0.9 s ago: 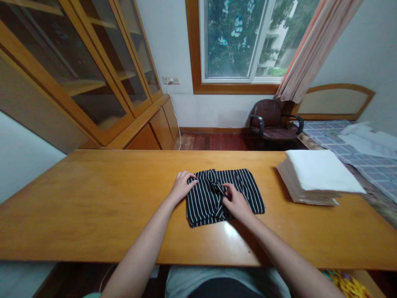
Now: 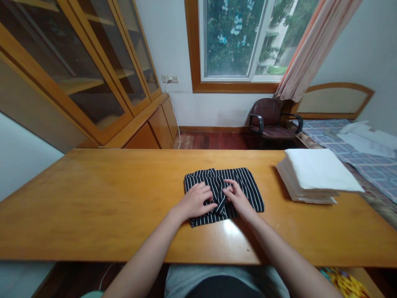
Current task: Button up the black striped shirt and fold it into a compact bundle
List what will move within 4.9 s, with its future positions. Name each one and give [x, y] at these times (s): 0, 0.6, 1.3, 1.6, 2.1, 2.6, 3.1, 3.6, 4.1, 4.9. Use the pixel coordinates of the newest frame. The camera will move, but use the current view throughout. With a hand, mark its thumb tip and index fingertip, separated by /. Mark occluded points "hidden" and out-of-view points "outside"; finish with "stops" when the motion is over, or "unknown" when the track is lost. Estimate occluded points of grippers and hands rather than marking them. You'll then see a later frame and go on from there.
black striped shirt: [223, 195] [223, 193] [222, 193] [222, 193] [223, 193] [222, 194] [222, 195] [214, 194] [206, 194] [203, 192]
left hand: [215, 205]/[209, 202] [204, 212]/[201, 216] [205, 214]/[202, 218] [206, 214]/[203, 218] [203, 215]/[199, 220] [207, 219]/[205, 220] [216, 187]/[218, 176] [206, 184]/[211, 175] [173, 190]/[166, 180] [176, 178]/[177, 163]
right hand: [224, 189]/[224, 182] [225, 212]/[219, 190] [218, 209]/[218, 208] [215, 209]/[218, 204] [228, 207]/[223, 208] [220, 209]/[213, 196] [226, 211]/[218, 203] [239, 204]/[231, 197] [235, 204]/[229, 198] [230, 209]/[224, 202]

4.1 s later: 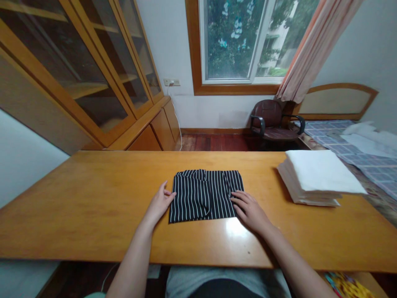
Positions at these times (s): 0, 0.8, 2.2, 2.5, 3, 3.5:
black striped shirt: [207, 195] [204, 194] [222, 194] stops
left hand: [174, 191]/[167, 181] [177, 180]/[178, 165] [225, 178]/[228, 169] [222, 173]/[224, 167] [234, 186]/[241, 178] [221, 165]/[222, 160]
right hand: [236, 206]/[230, 200] [231, 211]/[225, 204] [225, 220]/[222, 200] [235, 225]/[226, 212] [242, 212]/[234, 208] [246, 219]/[239, 218]

